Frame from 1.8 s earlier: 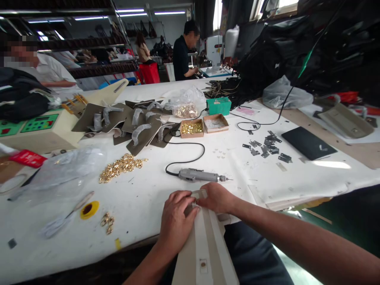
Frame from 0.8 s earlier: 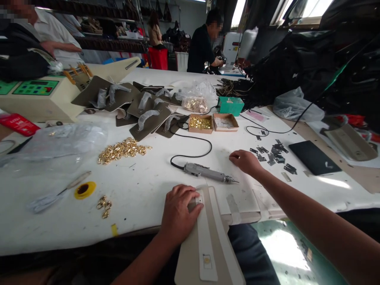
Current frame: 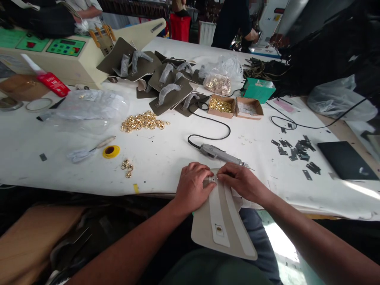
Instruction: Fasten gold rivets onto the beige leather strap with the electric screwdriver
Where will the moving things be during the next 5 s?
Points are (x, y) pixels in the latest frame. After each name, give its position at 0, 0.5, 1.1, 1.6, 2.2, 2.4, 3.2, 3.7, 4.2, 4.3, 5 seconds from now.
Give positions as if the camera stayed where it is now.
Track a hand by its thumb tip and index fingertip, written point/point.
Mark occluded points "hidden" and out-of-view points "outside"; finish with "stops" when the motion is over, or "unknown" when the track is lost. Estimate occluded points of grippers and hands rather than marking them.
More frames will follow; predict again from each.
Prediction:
grey electric screwdriver: (222, 155) (222, 155) (222, 155) (222, 155) (249, 139) (255, 147) (247, 155) (242, 155) (236, 157) (236, 157) (228, 153)
beige and olive leather panel with wrapped handle: (221, 218) (222, 219) (223, 221) (221, 217) (220, 216) (220, 217) (222, 221) (221, 222) (220, 221) (220, 221) (216, 203)
right hand: (222, 175)/(222, 179) (215, 179)/(216, 181) (215, 177)/(217, 181) (220, 173)/(218, 177) (248, 151)/(237, 148) (241, 151)/(237, 155) (218, 161)/(224, 170) (214, 165)/(221, 168) unknown

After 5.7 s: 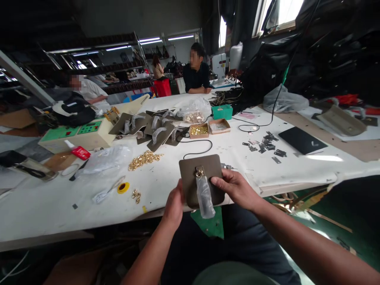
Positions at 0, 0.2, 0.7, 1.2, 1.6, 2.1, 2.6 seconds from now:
beige and olive leather panel with wrapped handle: (202, 182) (197, 192) (196, 190) (197, 201) (200, 206) (198, 197) (195, 185)
left hand: (187, 184)/(196, 181) (180, 187)/(190, 179) (194, 187)/(196, 178) (189, 185)/(193, 179) (189, 183)/(191, 179) (183, 176)/(188, 171) (192, 187)/(196, 192)
right hand: (213, 181)/(211, 187) (206, 178)/(205, 183) (196, 179)/(196, 176) (197, 179)/(192, 178) (201, 183)/(195, 179) (211, 181)/(212, 183) (207, 189)/(211, 184)

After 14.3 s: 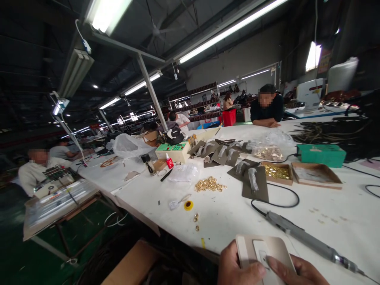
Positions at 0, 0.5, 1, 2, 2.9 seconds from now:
beige and olive leather panel with wrapped handle: (265, 260) outside outside (288, 277) outside
left hand: (267, 272)/(259, 246) (277, 266)/(277, 257) (278, 262)/(279, 257) (279, 259)/(280, 255) (277, 258)/(280, 252)

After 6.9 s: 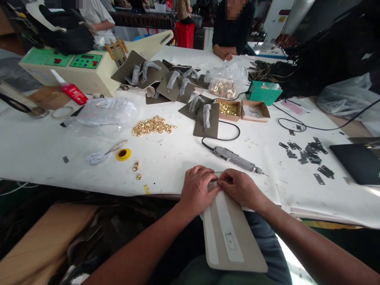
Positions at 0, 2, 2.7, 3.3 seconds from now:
grey electric screwdriver: (236, 159) (236, 159) (236, 159) (241, 144)
beige and olive leather panel with wrapped handle: (229, 228) (213, 185) (229, 223) (230, 221)

